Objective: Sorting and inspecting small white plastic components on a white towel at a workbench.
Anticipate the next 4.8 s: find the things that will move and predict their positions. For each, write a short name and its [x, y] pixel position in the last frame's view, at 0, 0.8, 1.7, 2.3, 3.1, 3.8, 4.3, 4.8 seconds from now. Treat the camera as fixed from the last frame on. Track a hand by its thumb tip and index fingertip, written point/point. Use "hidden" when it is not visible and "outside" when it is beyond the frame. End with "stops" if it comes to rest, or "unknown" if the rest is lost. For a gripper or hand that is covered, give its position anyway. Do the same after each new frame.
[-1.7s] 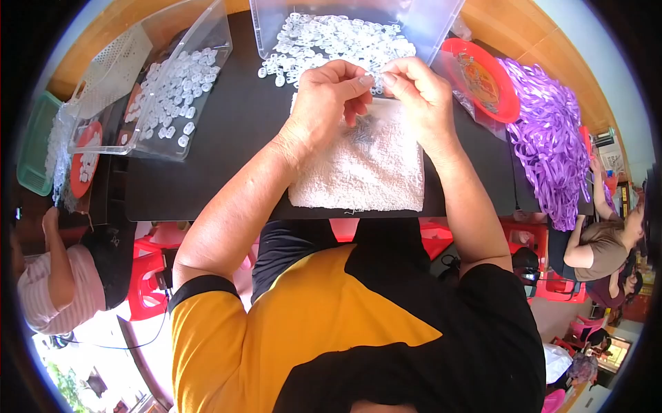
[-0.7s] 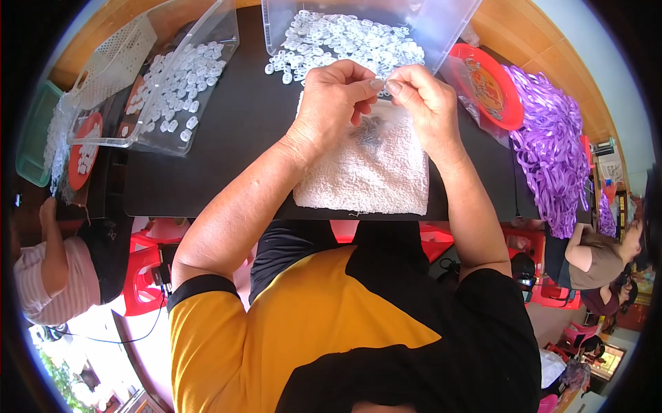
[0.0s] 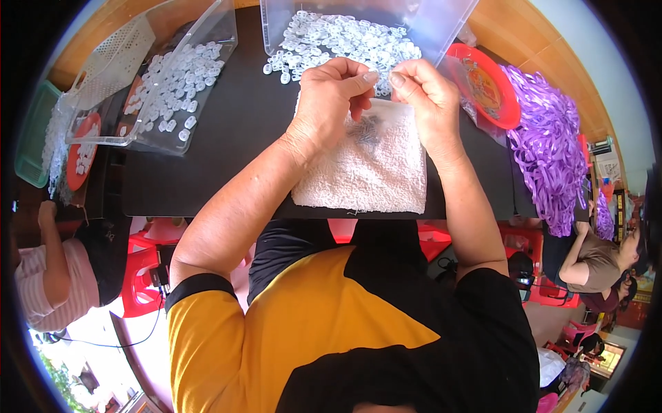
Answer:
small white plastic component: [385, 78] [378, 87] [379, 87] [376, 86] [378, 91] hidden hidden hidden
left hand: [374, 73]/[372, 80] [373, 82]/[373, 87] [373, 81]/[371, 88] [374, 81]/[373, 88] [374, 87]/[373, 94] [375, 91]/[373, 98] [373, 88]/[371, 95] [371, 87]/[368, 94]
right hand: [392, 76]/[395, 79] [383, 84]/[385, 86] [390, 85]/[390, 82] [382, 83]/[382, 84] [383, 89]/[383, 89] [386, 52]/[390, 51] [412, 113]/[410, 110] [409, 94]/[403, 88]

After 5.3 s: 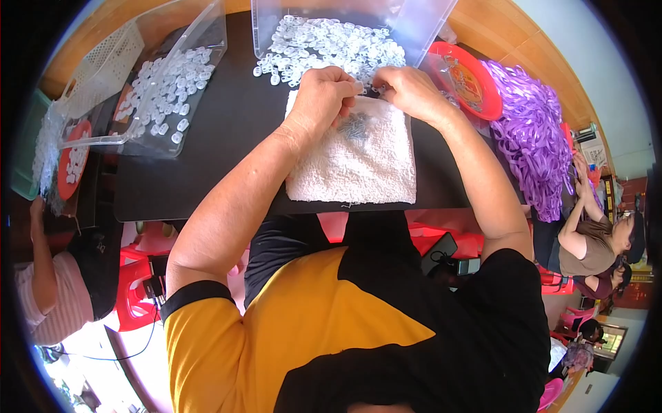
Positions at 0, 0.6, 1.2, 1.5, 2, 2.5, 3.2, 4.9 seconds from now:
small white plastic component: [374, 89] [387, 109] [385, 78] [374, 73] [368, 78] [374, 84] [376, 88] [365, 102]
left hand: [360, 87]/[357, 93] [359, 86]/[356, 92] [361, 79]/[359, 86] [359, 77]/[356, 84] [363, 81]/[360, 89] [369, 85]/[363, 91] [384, 98]/[380, 80] unknown
right hand: [390, 90]/[380, 85] [393, 111]/[391, 102] [385, 75]/[382, 80] [377, 70]/[373, 75] [371, 73]/[366, 80] [377, 78]/[374, 87] [386, 79]/[381, 98] [369, 105]/[368, 105]

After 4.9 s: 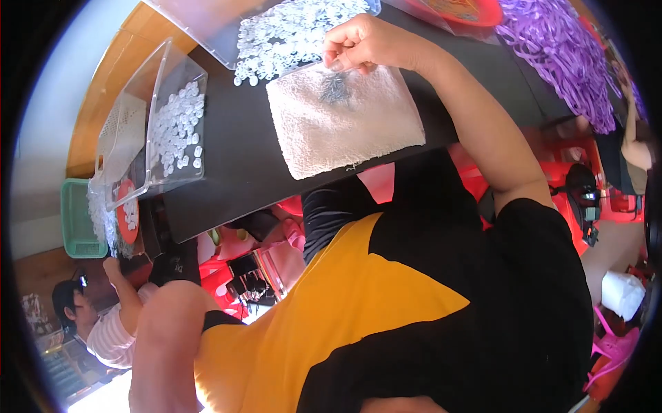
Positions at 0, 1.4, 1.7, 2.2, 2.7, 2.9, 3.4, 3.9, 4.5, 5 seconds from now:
small white plastic component: [329, 64] [327, 53] [327, 55] [328, 42] [326, 44] [326, 49] [326, 39] [324, 50] stops
left hand: [92, 348]/[85, 334] [294, 69]/[293, 61] [299, 64]/[297, 56] [304, 57]/[299, 56] [328, 49]/[329, 51] [330, 56]/[330, 57] [321, 50]/[324, 55] stops
right hand: [335, 65]/[335, 65] [335, 55]/[339, 57] [333, 54]/[338, 60] [330, 44]/[334, 48] [324, 38]/[325, 41] [326, 45]/[327, 47] [326, 35]/[328, 37] [329, 46]/[333, 41] stops

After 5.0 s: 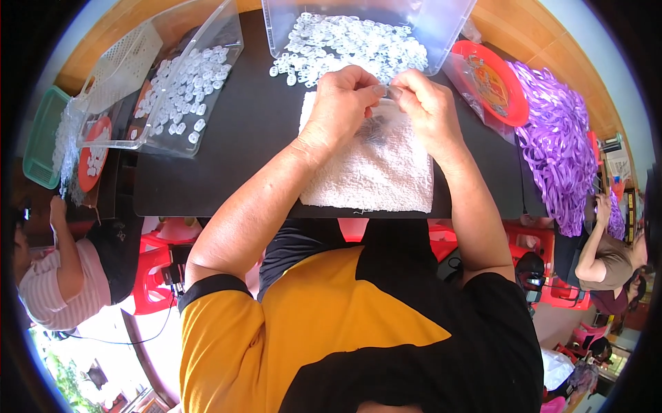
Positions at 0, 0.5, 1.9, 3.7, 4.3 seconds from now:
left hand: [383, 88]/[380, 91] [379, 89]/[378, 91] [365, 80]/[364, 85] [375, 88]/[372, 92] [371, 87]/[371, 90]
right hand: [395, 92]/[398, 89] [384, 92]/[385, 94] [383, 98]/[385, 93] [365, 40]/[362, 36] [388, 51]/[388, 50]

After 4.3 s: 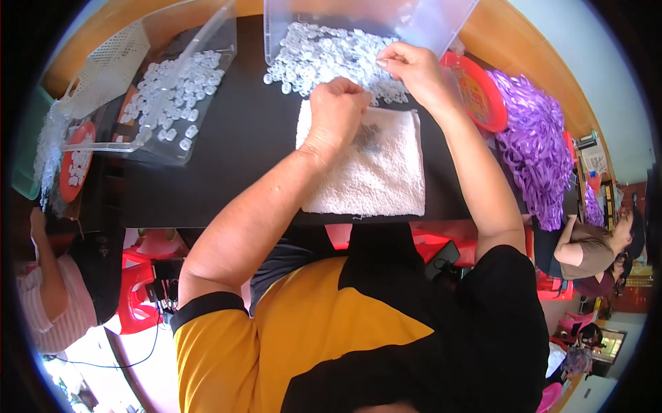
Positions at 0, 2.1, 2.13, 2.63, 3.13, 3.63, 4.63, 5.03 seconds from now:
small white plastic component: [381, 62] [394, 148] [394, 147] [390, 84] [389, 89] [383, 98] stops
right hand: [382, 63]/[381, 61] [403, 144]/[404, 141] [403, 143]/[404, 139] [393, 85]/[385, 91] [393, 90]/[388, 94] [387, 94]/[383, 104] [388, 95]/[385, 105] [383, 99]/[384, 102]

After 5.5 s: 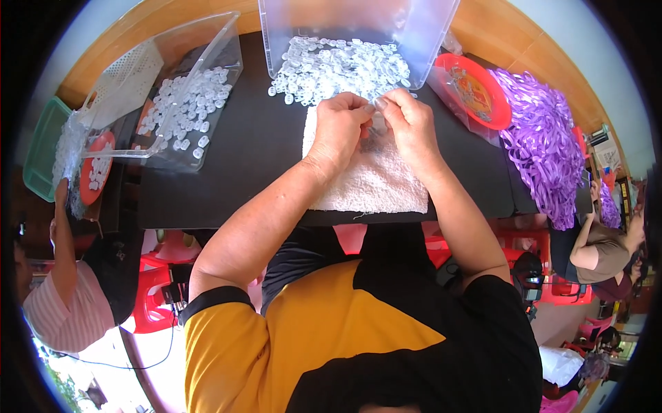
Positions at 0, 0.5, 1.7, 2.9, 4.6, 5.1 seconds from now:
small white plastic component: [376, 104] [436, 117] [434, 115] [383, 97] hidden hidden
left hand: [371, 107]/[371, 111] [366, 103]/[368, 104] [370, 107]/[372, 106] [377, 94]/[364, 87] unknown
right hand: [380, 104]/[382, 105] [440, 115]/[446, 117] [432, 117]/[442, 120] [392, 89]/[393, 108] [382, 93]/[373, 90] [378, 95]/[370, 94]

